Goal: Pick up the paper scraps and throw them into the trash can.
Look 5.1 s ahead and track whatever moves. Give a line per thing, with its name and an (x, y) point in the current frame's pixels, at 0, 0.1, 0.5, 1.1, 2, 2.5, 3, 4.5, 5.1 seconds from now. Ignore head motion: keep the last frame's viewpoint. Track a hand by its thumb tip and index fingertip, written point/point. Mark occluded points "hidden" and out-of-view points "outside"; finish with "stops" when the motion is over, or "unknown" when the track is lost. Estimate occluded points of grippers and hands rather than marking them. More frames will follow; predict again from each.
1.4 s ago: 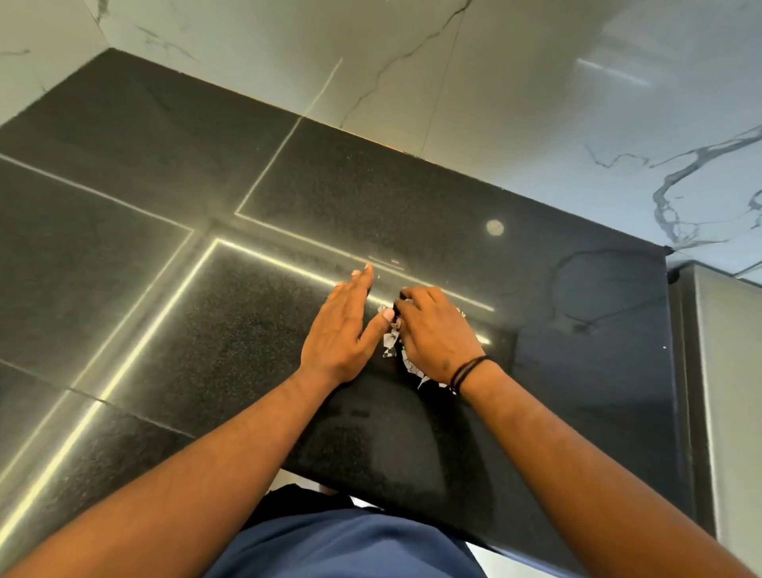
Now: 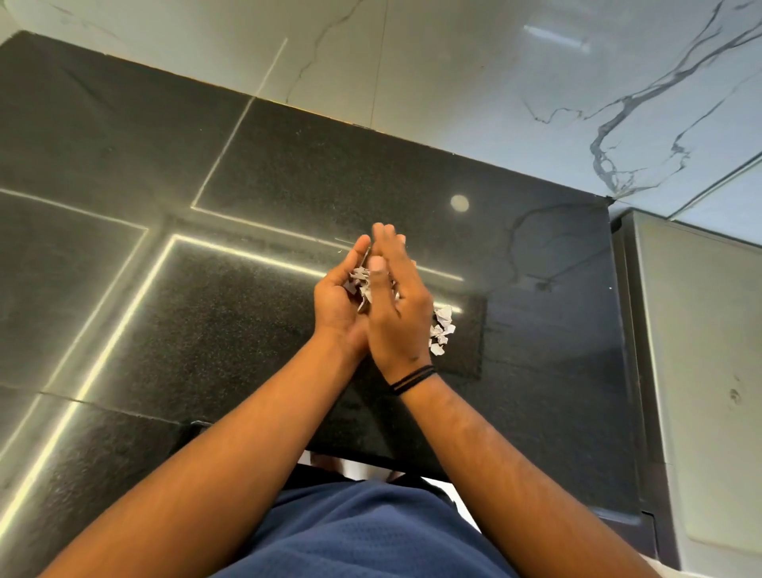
torn white paper scraps: (363, 286) (370, 291) (336, 298) (343, 304) (349, 289) (322, 292) (274, 327) (261, 461) (241, 490)
left hand: (367, 251)/(380, 237) (358, 259)/(374, 245) (314, 268)/(344, 259) (320, 276)/(351, 269) unknown
right hand: (377, 261)/(379, 228) (412, 272)/(429, 241) (357, 310)/(397, 259) (399, 282)/(390, 284) (338, 268)/(331, 249) (428, 298)/(454, 283) (348, 291)/(387, 254) (285, 356)/(264, 326) (234, 489)/(204, 459)

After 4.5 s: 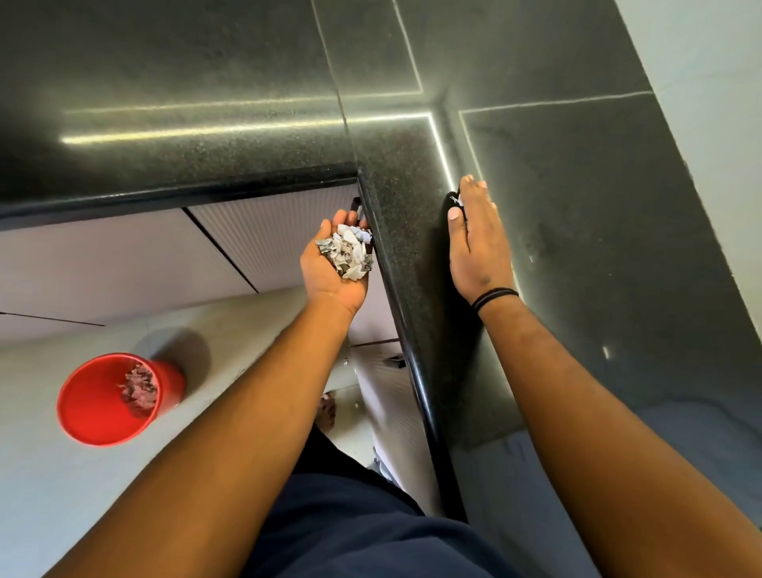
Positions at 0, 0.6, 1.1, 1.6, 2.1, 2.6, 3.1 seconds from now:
torn white paper scraps: (346, 251) (331, 238) (348, 251) (253, 325) (115, 428) (99, 427) (104, 413)
left hand: (332, 227)/(349, 217) (337, 223)/(359, 201) (335, 226)/(349, 216) (243, 302)/(251, 295) (101, 413)/(108, 404) (85, 418)/(99, 404) (59, 423)/(93, 407)
right hand: (456, 210)/(467, 180) (340, 224)/(347, 189) (374, 301)/(354, 299) (283, 287)/(259, 290) (148, 392)/(118, 403) (120, 398)/(94, 413) (134, 386)/(126, 391)

